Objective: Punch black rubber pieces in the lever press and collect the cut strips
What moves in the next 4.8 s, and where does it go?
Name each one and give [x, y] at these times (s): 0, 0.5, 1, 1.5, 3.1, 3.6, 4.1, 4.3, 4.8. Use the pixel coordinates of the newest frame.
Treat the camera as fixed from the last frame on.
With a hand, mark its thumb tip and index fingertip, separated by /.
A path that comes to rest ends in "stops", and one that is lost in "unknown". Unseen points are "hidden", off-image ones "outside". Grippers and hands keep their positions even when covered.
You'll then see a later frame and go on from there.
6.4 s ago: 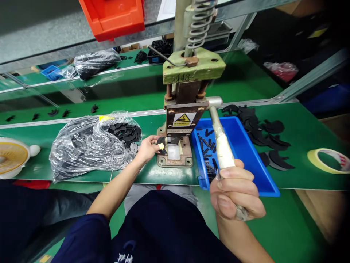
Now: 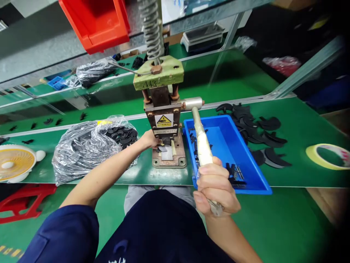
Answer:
tape-wrapped press lever: [205, 150] [214, 139] [239, 111] stops
curved black rubber piece: hidden [157, 146] [148, 158] [148, 168] hidden [101, 112] [97, 113] stops
small black strip: hidden hidden hidden hidden hidden hidden [158, 169] [150, 176] [153, 179]
right hand: [193, 189]/[200, 194] [203, 174]/[255, 161] [155, 162]/[155, 165] [145, 176]/[146, 178] unknown

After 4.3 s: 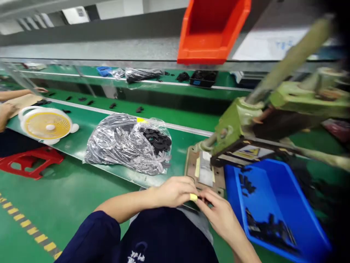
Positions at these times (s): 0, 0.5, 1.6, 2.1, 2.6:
small black strip: [200, 197] [204, 203] [203, 165] stops
left hand: [197, 198]/[201, 198] [193, 200]/[201, 202] [198, 164]/[200, 166] [198, 165]/[206, 167] [197, 167]/[206, 168]
right hand: [195, 197]/[194, 200] [204, 205]/[202, 201] [234, 213]/[229, 207] [320, 216]/[329, 204] unknown

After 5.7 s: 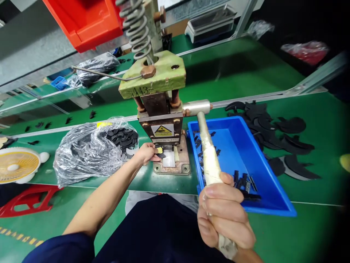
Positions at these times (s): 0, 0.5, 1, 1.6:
tape-wrapped press lever: [212, 164] [210, 166] [209, 169] [204, 167]
left hand: [163, 152]/[157, 150] [161, 152]/[161, 147] [165, 150]/[162, 149] [134, 160]/[135, 156]

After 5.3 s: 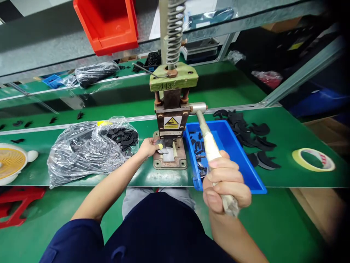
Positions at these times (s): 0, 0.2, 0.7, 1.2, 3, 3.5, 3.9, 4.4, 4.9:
tape-wrapped press lever: [212, 148] [225, 137] [259, 113] stops
curved black rubber piece: hidden [161, 150] [151, 155] [151, 165] [115, 114] [107, 114] [100, 114] [92, 115] [92, 115]
right hand: [209, 189]/[215, 191] [215, 176]/[254, 163] [167, 159]/[167, 162] [158, 171]/[157, 175] [158, 165]/[158, 165] unknown

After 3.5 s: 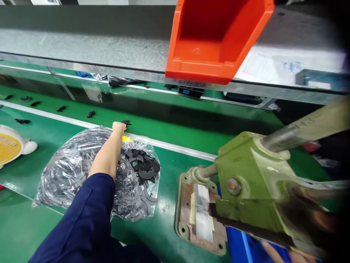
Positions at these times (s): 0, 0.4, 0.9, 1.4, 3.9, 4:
curved black rubber piece: [140, 141] [132, 138] [122, 135] stops
small black strip: hidden hidden hidden outside [203, 209] [203, 209]

